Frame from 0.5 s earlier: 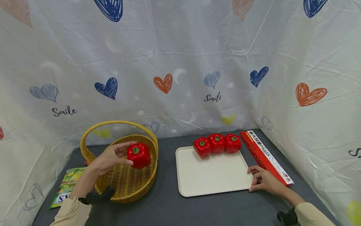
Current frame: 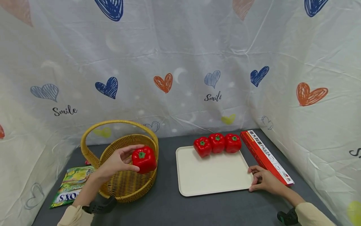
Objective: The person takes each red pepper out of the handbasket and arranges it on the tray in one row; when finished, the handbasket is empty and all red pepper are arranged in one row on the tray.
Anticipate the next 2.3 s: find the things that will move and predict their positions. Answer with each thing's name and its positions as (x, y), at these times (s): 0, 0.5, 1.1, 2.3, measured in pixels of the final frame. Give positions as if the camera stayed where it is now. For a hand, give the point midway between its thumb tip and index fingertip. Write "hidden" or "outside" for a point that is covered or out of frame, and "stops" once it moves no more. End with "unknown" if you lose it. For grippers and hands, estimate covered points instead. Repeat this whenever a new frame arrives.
red bell pepper: (144, 159) (160, 162) (185, 157) (187, 151)
left hand: (140, 157) (157, 161) (183, 153) (186, 148)

